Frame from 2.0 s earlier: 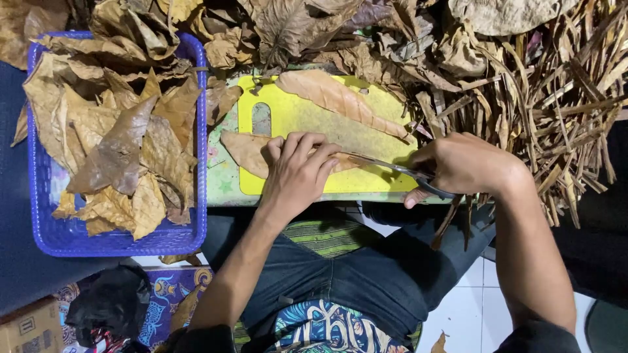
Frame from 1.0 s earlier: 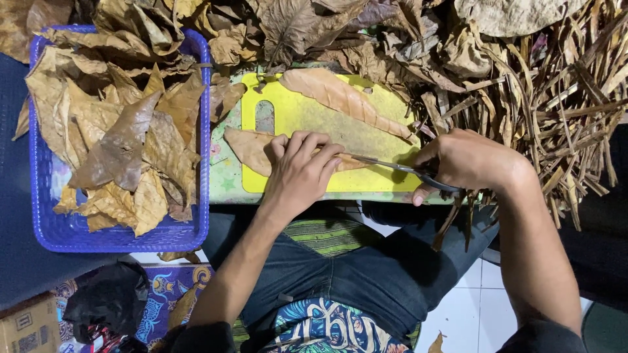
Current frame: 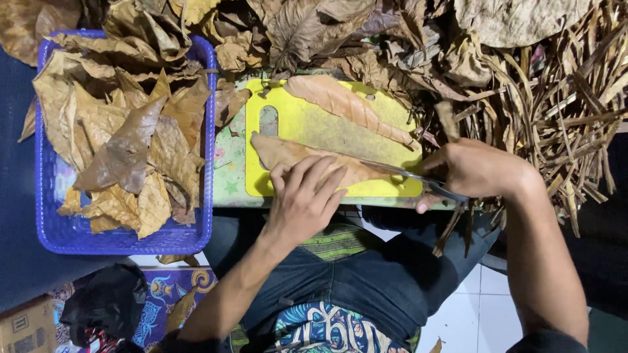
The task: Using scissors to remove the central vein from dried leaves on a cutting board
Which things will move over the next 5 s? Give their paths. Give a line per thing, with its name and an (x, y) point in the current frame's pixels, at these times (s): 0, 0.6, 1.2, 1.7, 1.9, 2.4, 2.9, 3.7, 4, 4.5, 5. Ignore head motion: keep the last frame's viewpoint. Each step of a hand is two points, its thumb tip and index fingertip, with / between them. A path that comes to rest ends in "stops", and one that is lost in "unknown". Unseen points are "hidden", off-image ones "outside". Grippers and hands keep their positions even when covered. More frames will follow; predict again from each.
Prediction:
black-handled scissors: (412, 176) (415, 177) (414, 175) (406, 173) (406, 173) (403, 175) (394, 175) (410, 176) (414, 179) (408, 176) (409, 173)
broad tan leaf half: (319, 162) (331, 166) (329, 166) (329, 166) (329, 166) (328, 166) (329, 167) (344, 167) (350, 168) stops
left hand: (343, 189)/(343, 166) (345, 206)/(346, 169) (345, 206)/(345, 168) (344, 206)/(346, 169) (344, 205)/(346, 168) (345, 200)/(351, 169) (345, 202)/(351, 170) (347, 203)/(351, 172) (341, 206)/(350, 171) stops
right hand: (460, 181)/(418, 173) (457, 175)/(408, 176) (463, 170)/(413, 170) (411, 209)/(403, 177) (404, 199)/(395, 168) (409, 202)/(410, 168) (392, 215)/(398, 183) (431, 192)/(412, 174) (420, 212)/(429, 192) (410, 208)/(407, 172) (412, 197)/(421, 182)

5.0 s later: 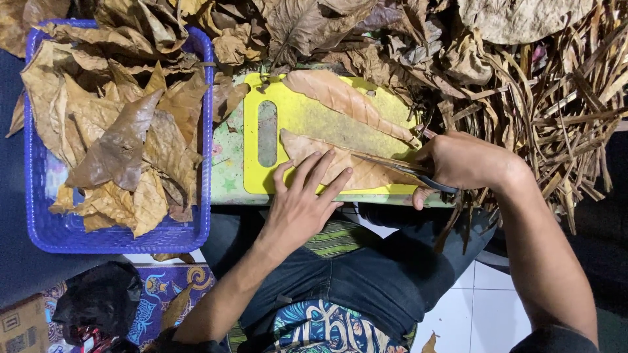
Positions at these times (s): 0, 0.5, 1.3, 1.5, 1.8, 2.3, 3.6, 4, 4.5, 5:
black-handled scissors: (408, 172) (406, 174) (469, 178) (464, 197) (404, 176) (405, 173) (399, 170) (389, 166) (391, 161) (390, 159)
thin leaf vein: (373, 157) (373, 157) (378, 152) (372, 156) (370, 155) (369, 155) (369, 155) (365, 153) (363, 145) hidden
left hand: (339, 204)/(348, 168) (339, 205)/(377, 176) (347, 208)/(359, 181) (343, 208)/(344, 178) (337, 205)/(344, 175) (336, 204)/(346, 174) (338, 156)/(338, 147) (323, 158)/(339, 144) (357, 191)/(357, 166) (353, 199)/(361, 172)
right hand: (411, 195)/(420, 180) (416, 207)/(406, 178) (471, 213)/(491, 184) (467, 235)/(452, 195) (415, 209)/(390, 177) (418, 201)/(435, 195) (404, 200)/(400, 172) (436, 163)/(404, 170) (425, 174)/(396, 161) (412, 176)/(389, 161)

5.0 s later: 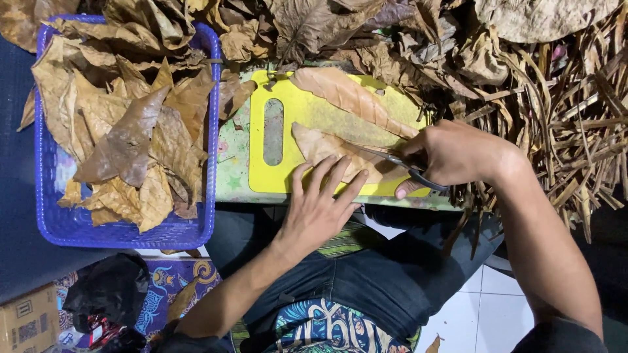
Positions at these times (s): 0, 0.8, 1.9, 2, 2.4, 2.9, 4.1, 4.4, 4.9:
black-handled scissors: (397, 160) (396, 156) (393, 157) (387, 156) (384, 154) (377, 153) (363, 147) (364, 146) (365, 142)
left hand: (358, 199)/(367, 172) (358, 201)/(368, 173) (351, 200)/(358, 168) (351, 201)/(358, 170) (351, 200)/(358, 170) (351, 200)/(360, 171) (353, 199)/(353, 167) (337, 173)/(341, 149) (334, 172)/(342, 151)
right hand: (420, 178)/(396, 162) (415, 173)/(407, 151) (407, 179)/(400, 155) (409, 178)/(399, 153) (411, 170)/(397, 153) (394, 173)/(382, 155) (377, 173)/(374, 161) (390, 161)/(372, 149) (386, 161)/(370, 148)

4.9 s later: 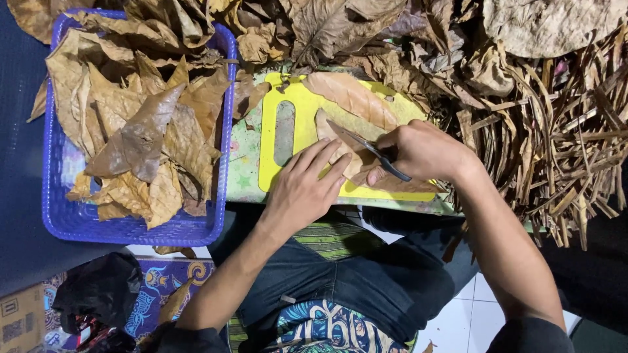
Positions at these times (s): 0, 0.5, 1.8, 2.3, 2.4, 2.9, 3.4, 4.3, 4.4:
black-handled scissors: (370, 147) (363, 144) (361, 145) (360, 144) (360, 144) (362, 142) (344, 151) (336, 160) (333, 161)
broad tan leaf half: (365, 165) (362, 165) (365, 170) (366, 169) (366, 170) (367, 171) (344, 166) (340, 170) (339, 170)
thin leaf vein: hidden hidden hidden hidden hidden hidden (339, 120) (353, 130) (354, 131)
left hand: (340, 175)/(349, 154) (337, 175)/(349, 155) (342, 182)/(346, 152) (342, 182)/(346, 151) (342, 181)/(346, 151) (342, 181)/(348, 150) (343, 190)/(335, 160) (325, 161)/(328, 148) (324, 160)/(327, 147)
right hand: (390, 166)/(374, 152) (375, 168)/(366, 155) (370, 168)/(366, 152) (370, 170)/(365, 156) (366, 168)/(364, 155) (368, 161)/(360, 147) (368, 171)/(361, 142) (360, 149)/(350, 135) (358, 151)/(344, 135)

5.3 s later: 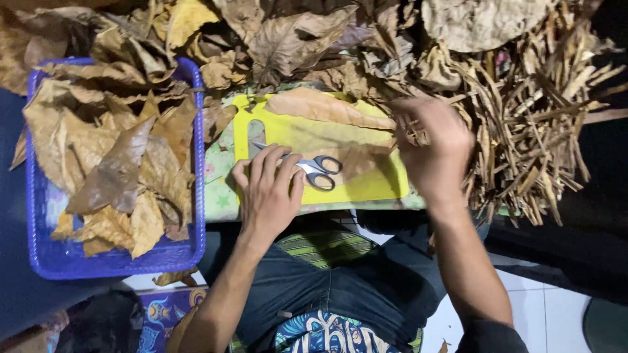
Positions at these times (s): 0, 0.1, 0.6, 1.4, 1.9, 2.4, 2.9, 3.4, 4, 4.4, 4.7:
black-handled scissors: (306, 167) (306, 167) (306, 167) (313, 184) (319, 178) (324, 186) (319, 187) (317, 180) (328, 165) stops
broad tan leaf half: (343, 163) (343, 163) (343, 163) (324, 114) (323, 113) (308, 143) (310, 146) (223, 144) (124, 196) (111, 200) (111, 200)
narrow tan leaf half: (327, 108) (327, 108) (327, 108) (327, 108) (288, 114) (273, 130) (264, 139) (223, 112) (112, 167) (93, 271) (93, 271)
small yellow leaf: (188, 20) (188, 20) (188, 20) (188, 20) (188, 20) (188, 20) (188, 20) (188, 20) (188, 20) (188, 20) (179, 2)
left hand: (301, 169)/(300, 155) (301, 171)/(300, 157) (303, 173)/(305, 156) (297, 177)/(310, 179) (301, 180)/(320, 176) (307, 183)/(313, 188) (323, 165)/(331, 139) (160, 165)/(161, 152) (184, 199)/(160, 160) (210, 96)/(208, 65) (190, 34)/(191, 7)
right hand: (399, 119)/(392, 104) (502, 87)/(495, 71) (497, 104)/(494, 86) (359, 136)/(365, 120) (347, 142)/(354, 122) (339, 168)/(337, 158) (327, 203)/(321, 201) (326, 203)/(319, 186) (327, 199)/(333, 162) stops

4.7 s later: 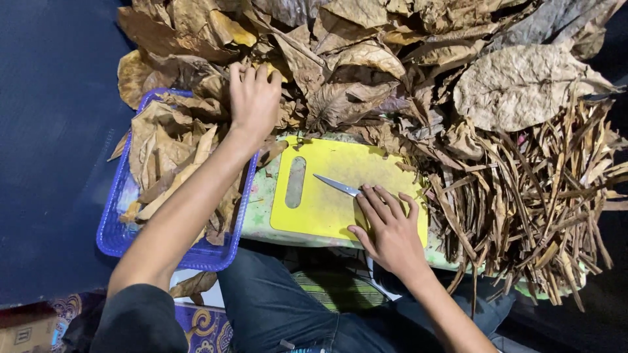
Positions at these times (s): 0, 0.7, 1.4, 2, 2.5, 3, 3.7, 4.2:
small yellow leaf: (272, 73) (260, 70) (338, 187) (349, 194) (331, 196) (337, 183) (328, 175) (276, 153)
left hand: (266, 90)/(271, 73) (224, 74)/(242, 59) (316, 212)/(330, 214) (333, 234)/(334, 210) (336, 203)/(332, 193) (318, 192)/(329, 182) (337, 219)/(340, 180) (283, 164)/(294, 163)
right hand: (348, 226)/(360, 194) (348, 220)/(359, 189) (343, 216)/(348, 191) (358, 203)/(347, 201) (353, 202)/(342, 206) (355, 198)/(346, 192) (352, 210)/(346, 210) (345, 208)/(350, 189)

